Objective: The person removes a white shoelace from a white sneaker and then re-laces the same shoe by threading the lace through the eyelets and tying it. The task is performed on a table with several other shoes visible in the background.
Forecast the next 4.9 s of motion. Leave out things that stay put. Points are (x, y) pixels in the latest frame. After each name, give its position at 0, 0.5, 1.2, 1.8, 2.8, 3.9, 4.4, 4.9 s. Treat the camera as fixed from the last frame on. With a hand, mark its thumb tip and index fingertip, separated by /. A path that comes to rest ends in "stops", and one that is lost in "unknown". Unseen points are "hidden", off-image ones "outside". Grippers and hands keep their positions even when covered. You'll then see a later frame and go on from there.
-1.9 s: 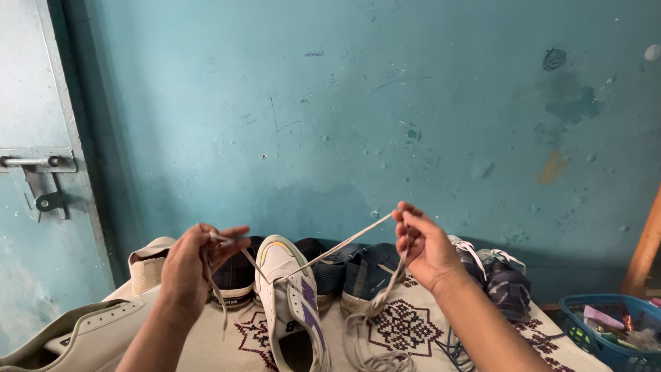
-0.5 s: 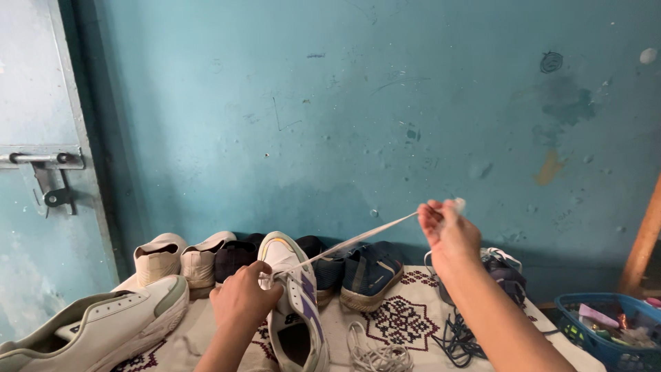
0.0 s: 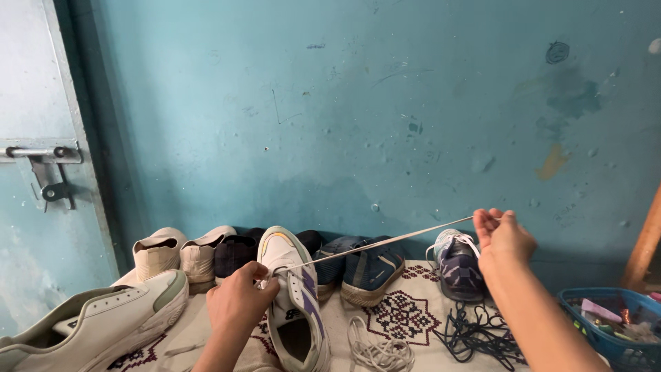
white shoelace: (372, 245) (337, 251) (260, 269) (239, 297) (215, 344) (220, 355) stops
left hand: (276, 283)/(263, 272) (294, 252)/(293, 247) (239, 241)/(227, 231) (94, 160)/(97, 159) (276, 264)/(272, 262) (289, 278)/(286, 278) (283, 278)/(278, 279) (289, 285)/(282, 284)
right hand: (510, 211)/(496, 213) (352, 231)/(342, 239) (278, 284)/(270, 288) (307, 281)/(301, 275) (296, 290)/(302, 265) (302, 289)/(308, 275) (304, 295)/(307, 279) (303, 295)/(308, 280)

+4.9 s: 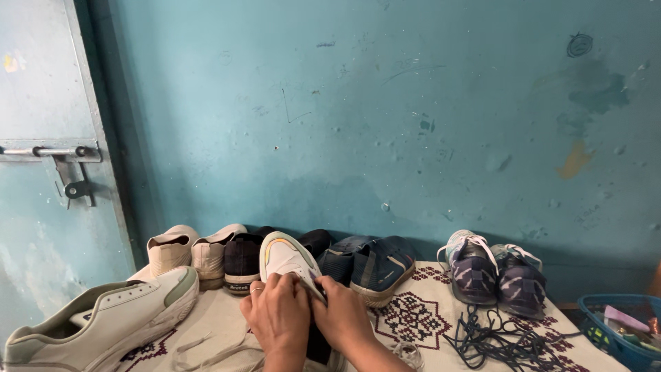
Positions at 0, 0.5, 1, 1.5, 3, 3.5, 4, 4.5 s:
white sneaker with purple logo: (305, 289) (304, 285) (305, 281) (305, 283) (308, 283) (301, 281) (291, 272) (297, 274)
white shoelace: (227, 351) (237, 350) (237, 345) (234, 346) (237, 344) (227, 349) (236, 352) (239, 345)
right hand: (313, 295)/(319, 279) (316, 297)/(318, 280) (320, 301)/(316, 278) (318, 309)/(316, 280) (321, 312)/(320, 282) (315, 301)/(315, 272) (308, 280)/(309, 276) (308, 281)/(309, 273)

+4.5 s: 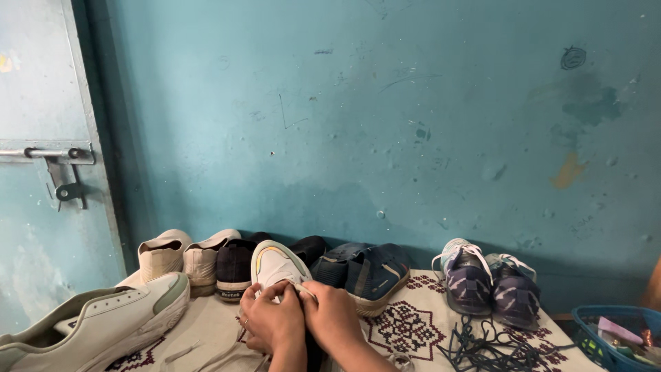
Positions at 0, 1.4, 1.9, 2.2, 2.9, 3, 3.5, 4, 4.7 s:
white sneaker with purple logo: (289, 283) (289, 291) (292, 301) (302, 300) stops
white shoelace: (227, 356) (304, 303) (301, 295) (301, 274) (324, 262) (337, 256) (291, 280) (301, 275) (327, 269)
left hand: (290, 285)/(286, 285) (286, 286)/(281, 286) (290, 295)/(281, 278) (297, 302)/(266, 273) (302, 307)/(255, 267) (301, 306)/(255, 270) (276, 295)/(272, 280) (299, 300)/(257, 271) (287, 294)/(278, 287)
right hand: (300, 291)/(302, 283) (296, 280)/(287, 271) (291, 269)/(292, 268) (327, 240)/(320, 245) (402, 209)/(397, 211) (427, 204)/(423, 205) (319, 272)/(317, 263) (331, 261)/(335, 262) (398, 259)/(400, 260)

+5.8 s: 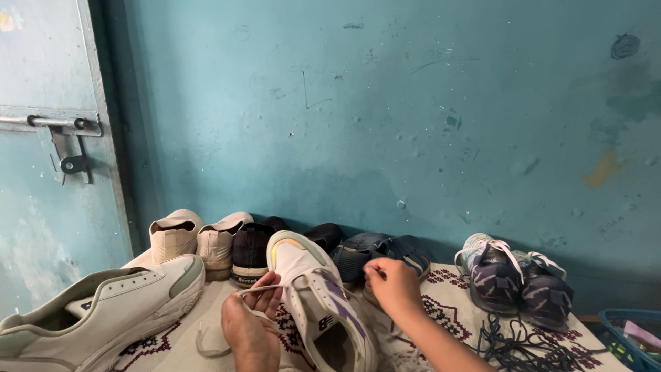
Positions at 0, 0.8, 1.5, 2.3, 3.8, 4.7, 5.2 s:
white sneaker with purple logo: (318, 302) (318, 300) (314, 296) (324, 281) (306, 298) (313, 299) (315, 297)
white shoelace: (294, 282) (297, 285) (311, 282) (305, 256) (299, 256) (321, 262) (309, 260)
left hand: (234, 295)/(251, 285) (244, 296)/(254, 297) (324, 306)/(297, 295) (301, 262)/(302, 250) (297, 262)/(303, 259) (315, 261)/(314, 264) (272, 245)/(282, 250)
right hand: (366, 269)/(366, 269) (329, 267)/(335, 268) (320, 266)/(311, 258) (317, 242)/(319, 240) (312, 260)/(317, 262) (324, 267)/(325, 266) (348, 236)/(334, 261)

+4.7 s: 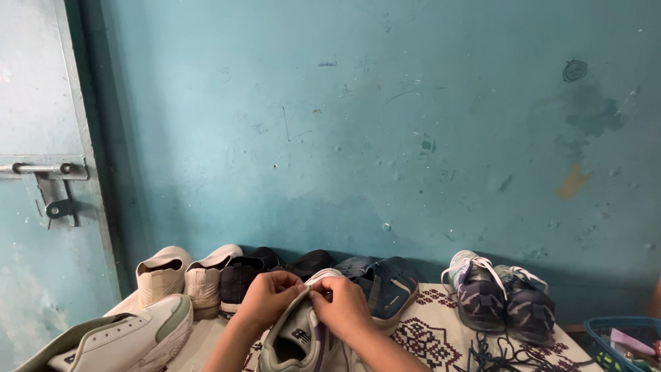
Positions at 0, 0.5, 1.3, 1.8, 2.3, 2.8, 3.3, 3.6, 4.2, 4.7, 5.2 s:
white shoelace: (307, 288) (296, 287) (288, 297) (301, 295) (279, 292) (246, 300) (270, 300) (294, 289) (293, 289) (301, 282) (307, 267)
left hand: (303, 287)/(302, 290) (260, 274)/(271, 278) (265, 294)/(264, 283) (288, 301)/(293, 296) (256, 290)/(254, 288) (187, 305)/(182, 306) (200, 312)/(206, 308) (285, 297)/(284, 290) (277, 296)/(276, 295) (278, 255)/(302, 265) (300, 218)/(320, 248)
right hand: (310, 293)/(312, 291) (331, 261)/(321, 286) (333, 265)/(320, 290) (329, 272)/(319, 292) (327, 274)/(320, 290) (328, 275)/(321, 290) (328, 279)/(323, 292) (329, 279)/(324, 292) (330, 283)/(323, 293) (330, 283)/(323, 290) (349, 229)/(317, 257)

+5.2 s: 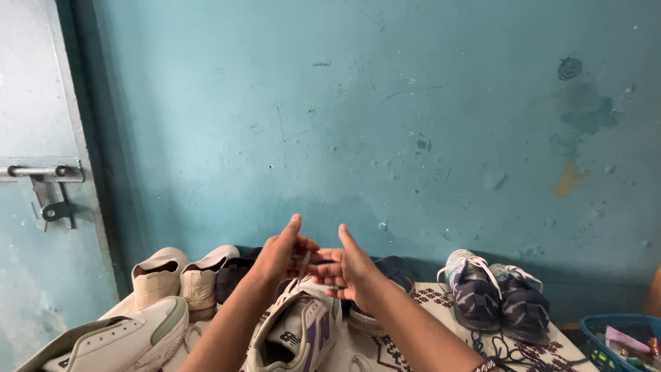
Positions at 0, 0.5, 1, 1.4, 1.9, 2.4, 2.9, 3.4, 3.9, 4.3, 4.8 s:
white sneaker with purple logo: (297, 329) (305, 327) (286, 327) (277, 346) (275, 350) (275, 350) (275, 350) (273, 347) stops
white shoelace: (303, 269) (339, 255) (358, 266) (367, 301) (280, 272) (282, 300) (280, 313) (287, 319) (285, 327) (291, 327) (291, 329)
left hand: (294, 218)/(316, 249) (320, 288)/(293, 294) (282, 311)/(278, 295) (262, 328)/(265, 307) (246, 271)/(265, 284) (271, 269)/(282, 273) (275, 271)/(287, 276) (271, 332)/(263, 307) (269, 335)/(272, 319) (270, 331)/(265, 301) (274, 337)/(268, 323)
right hand: (344, 229)/(313, 257) (363, 208)/(357, 206) (373, 218)/(367, 219) (344, 241)/(342, 242) (298, 263)/(291, 263) (285, 278)/(280, 269) (272, 284)/(271, 272) (291, 306)/(291, 305) (285, 319)/(283, 313) (287, 319)/(286, 319) (286, 321)/(285, 326)

